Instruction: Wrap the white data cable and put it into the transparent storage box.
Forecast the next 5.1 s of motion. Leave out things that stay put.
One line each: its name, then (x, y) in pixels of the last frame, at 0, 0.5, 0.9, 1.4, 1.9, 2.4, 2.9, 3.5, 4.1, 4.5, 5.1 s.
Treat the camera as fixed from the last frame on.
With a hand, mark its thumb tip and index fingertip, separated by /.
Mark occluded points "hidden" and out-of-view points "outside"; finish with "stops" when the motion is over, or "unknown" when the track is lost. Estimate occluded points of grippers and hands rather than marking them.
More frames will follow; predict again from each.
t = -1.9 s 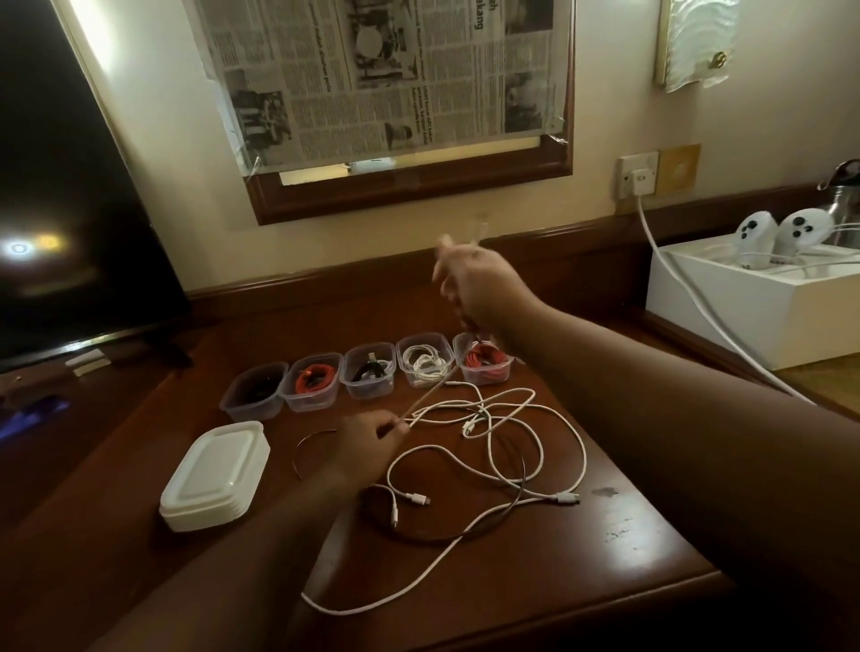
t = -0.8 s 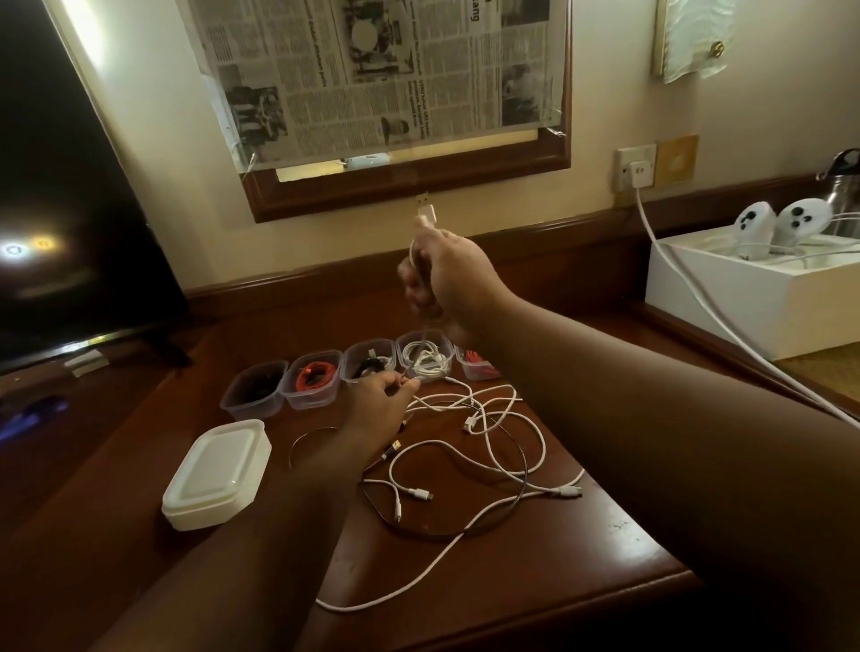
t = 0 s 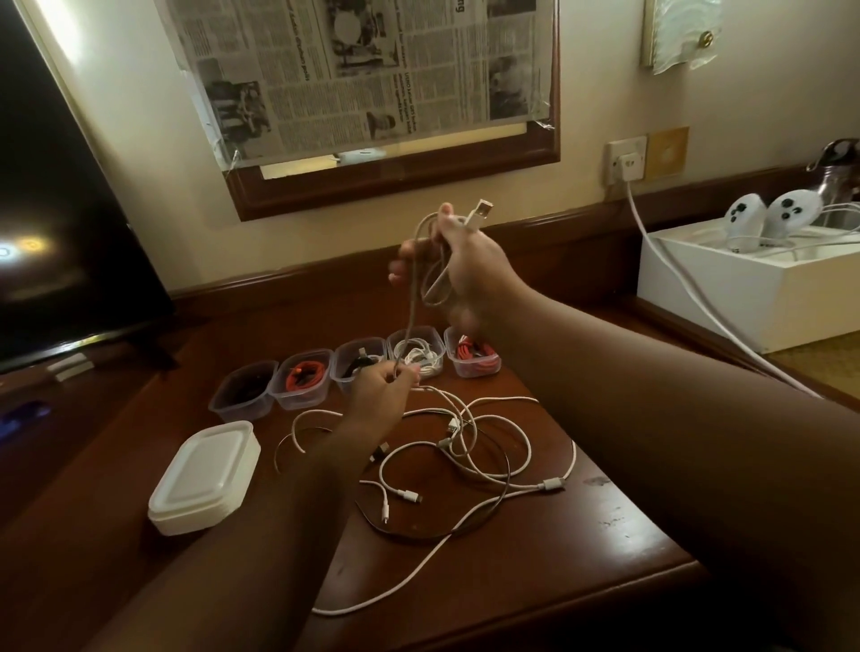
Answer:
white data cable: (419, 296) (413, 346) (431, 309) (418, 323) (465, 328) (418, 350) (495, 349) (512, 447) (551, 460) (645, 447) (654, 448)
left hand: (415, 362)/(419, 383) (395, 299)/(390, 320) (441, 350)/(442, 371) (420, 321)/(416, 333) (398, 350)/(404, 371) (392, 310)/(389, 319) (441, 414)/(451, 401) (447, 348)/(454, 370) (464, 315)/(476, 350) (534, 290)/(548, 328) (607, 263)/(621, 310)
right hand: (441, 209)/(420, 230) (396, 303)/(420, 317) (430, 203)/(422, 220) (418, 323)/(436, 329) (429, 235)/(427, 234) (414, 339)/(423, 360) (457, 268)/(453, 327) (428, 381)/(428, 435) (458, 391)/(447, 468) (558, 362)/(528, 437) (628, 381)/(580, 438)

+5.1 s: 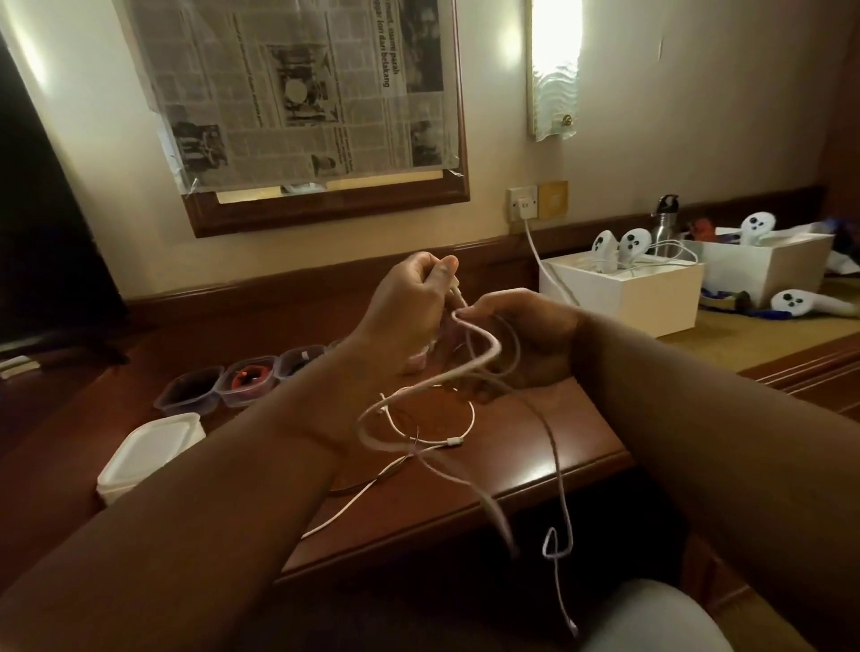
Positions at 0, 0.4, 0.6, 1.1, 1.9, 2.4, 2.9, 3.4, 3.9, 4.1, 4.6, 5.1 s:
white data cable: (477, 363) (422, 357) (405, 352) (395, 352) (383, 406) (365, 424) (356, 355) (384, 350) (355, 344) (381, 357) (379, 362) (382, 311)
left hand: (450, 255)/(459, 283) (407, 253)/(412, 278) (387, 232)/(396, 251) (349, 245)/(364, 275) (335, 269)/(379, 285) (355, 315)/(370, 327) (363, 356)/(353, 357) (379, 366)/(393, 362) (353, 339)/(362, 336) (373, 371)/(388, 366) (377, 360)/(362, 364) (383, 365)/(394, 340)
right hand: (457, 320)/(432, 357) (399, 306)/(397, 316) (378, 305)/(371, 321) (344, 285)/(339, 311) (374, 300)/(346, 315) (348, 288)/(351, 311) (365, 351)/(368, 359) (376, 271)/(364, 293) (385, 280)/(359, 303) (375, 286)/(359, 322) (360, 323)/(381, 377) (388, 255)/(355, 277)

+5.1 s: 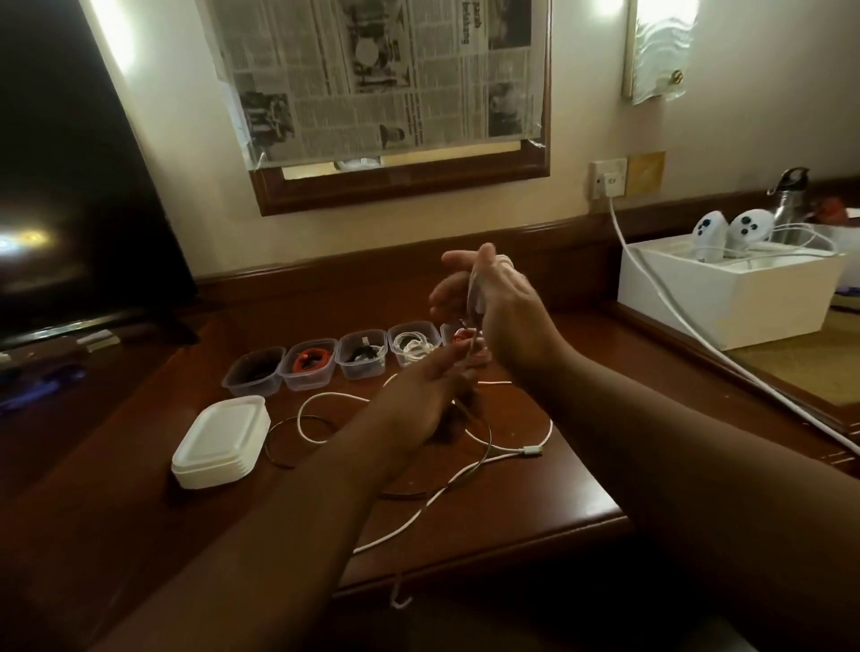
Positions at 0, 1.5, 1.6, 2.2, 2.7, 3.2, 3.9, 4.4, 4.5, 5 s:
white data cable: (474, 307) (449, 355) (452, 332) (426, 373) (453, 376) (421, 375) (439, 365) (437, 357) (437, 358) (429, 368)
left hand: (471, 370)/(489, 343) (423, 347)/(426, 346) (412, 341)/(419, 335) (443, 362)/(420, 352) (437, 334)/(439, 361) (421, 327)/(434, 349) (407, 356)/(428, 351) (420, 361)/(434, 353) (418, 355)/(438, 357) (438, 381)/(439, 364)
right hand: (487, 241)/(442, 265) (431, 291)/(462, 382) (454, 252)/(445, 343) (414, 332)/(443, 398) (428, 310)/(440, 376) (423, 342)/(417, 358) (444, 334)/(439, 362) (448, 333)/(443, 353) (447, 335)/(445, 354) (431, 350)/(439, 361)

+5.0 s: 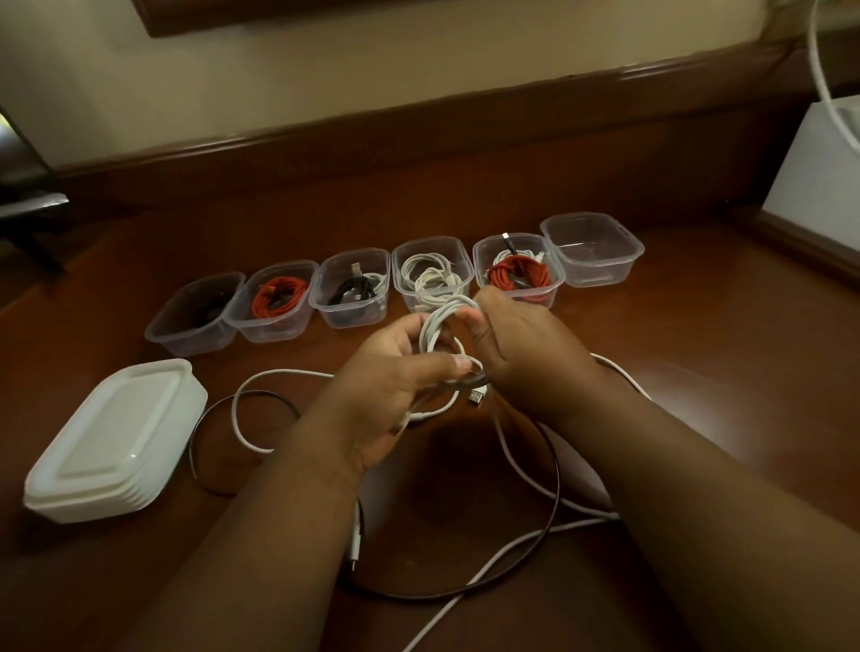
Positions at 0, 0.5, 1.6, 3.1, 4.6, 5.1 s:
white data cable: (450, 343) (469, 328) (470, 315) (453, 289) (449, 327) (441, 351)
left hand: (467, 369)/(470, 334) (427, 320)/(435, 307) (453, 332)/(459, 322) (437, 319)/(419, 300) (453, 357)/(448, 307) (455, 349)/(458, 309)
right hand: (454, 310)/(470, 328) (483, 288)/(494, 311) (497, 278)/(480, 305) (489, 293)/(463, 306) (468, 315)/(455, 343) (455, 320)/(446, 347)

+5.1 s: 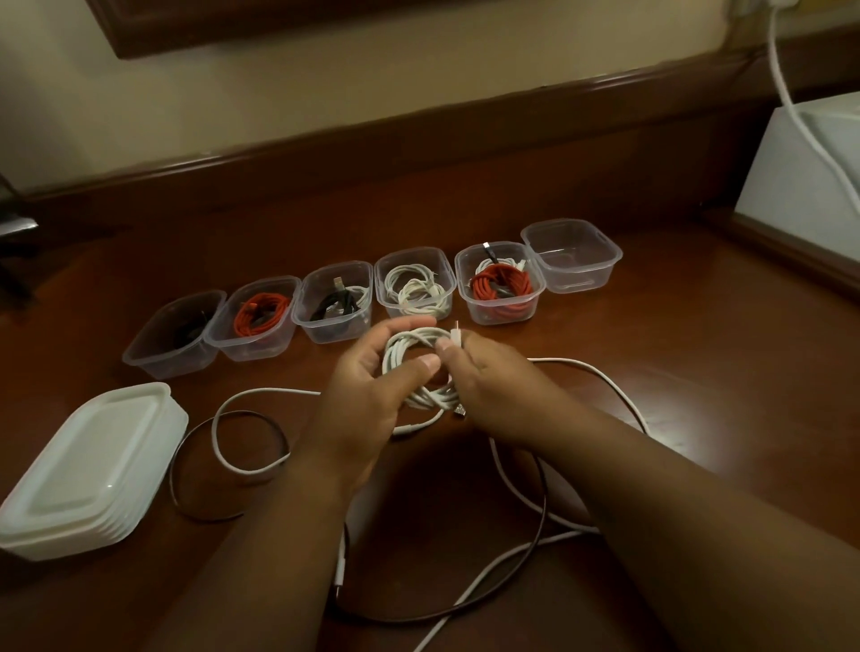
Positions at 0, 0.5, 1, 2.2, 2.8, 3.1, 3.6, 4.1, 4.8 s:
white data cable: (422, 366) (450, 372) (531, 311) (566, 252) stops
white data cable: (501, 473) (501, 473) (501, 473) (501, 473) (486, 443) (436, 327) (428, 234) (388, 352) (462, 360)
left hand: (436, 364)/(438, 322) (441, 368)/(447, 335) (502, 282)/(516, 271) (546, 275)/(515, 235) (472, 401)/(478, 382) (432, 313)/(435, 312) (404, 334)/(403, 320) (377, 346)/(369, 333) (372, 333)/(373, 338)
right hand: (435, 334)/(429, 360) (470, 305)/(459, 337) (537, 300)/(543, 309) (599, 230)/(592, 230) (452, 448)/(493, 450) (448, 339)/(440, 376) (533, 101)/(463, 138) (397, 386)/(436, 380) (293, 64)/(373, 86)

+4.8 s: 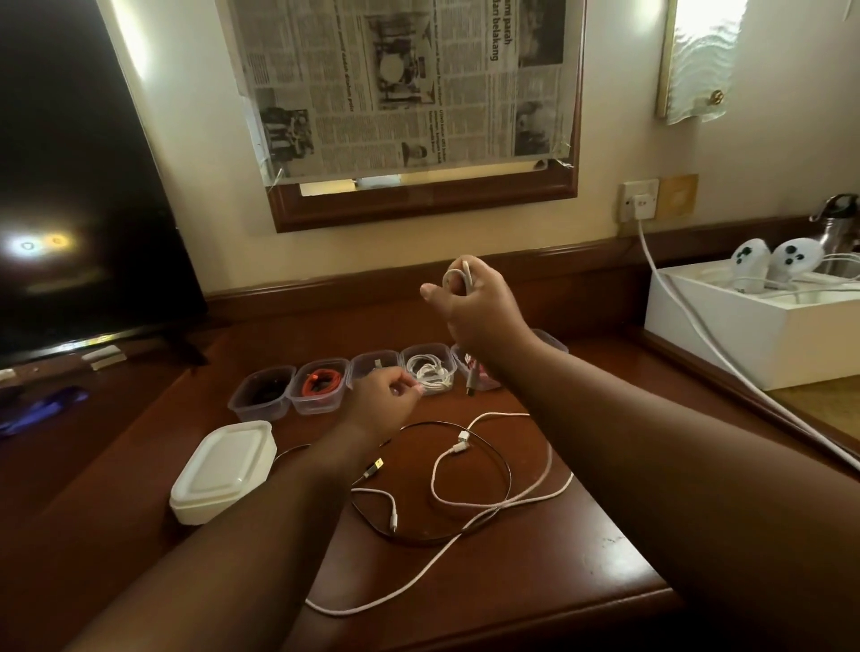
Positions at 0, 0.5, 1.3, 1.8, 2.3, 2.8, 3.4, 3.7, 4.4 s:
white data cable: (472, 370) (517, 386) (476, 432) (495, 406) (473, 448) (434, 448) (448, 392) (450, 409) (443, 421)
left hand: (418, 384)/(418, 386) (475, 519)/(481, 495) (484, 470)/(505, 433) (498, 533)/(552, 447) (473, 398)/(483, 428) (435, 374)/(445, 390) (460, 417)/(459, 412) (459, 397)/(470, 410) (447, 394)/(465, 408)
right hand: (423, 284)/(448, 294) (463, 231)/(480, 254) (460, 333)/(470, 391) (462, 342)/(497, 388) (457, 364)/(479, 426) (441, 382)/(468, 424) (441, 406)/(457, 457) (492, 314)/(478, 357) (477, 331)/(482, 414)

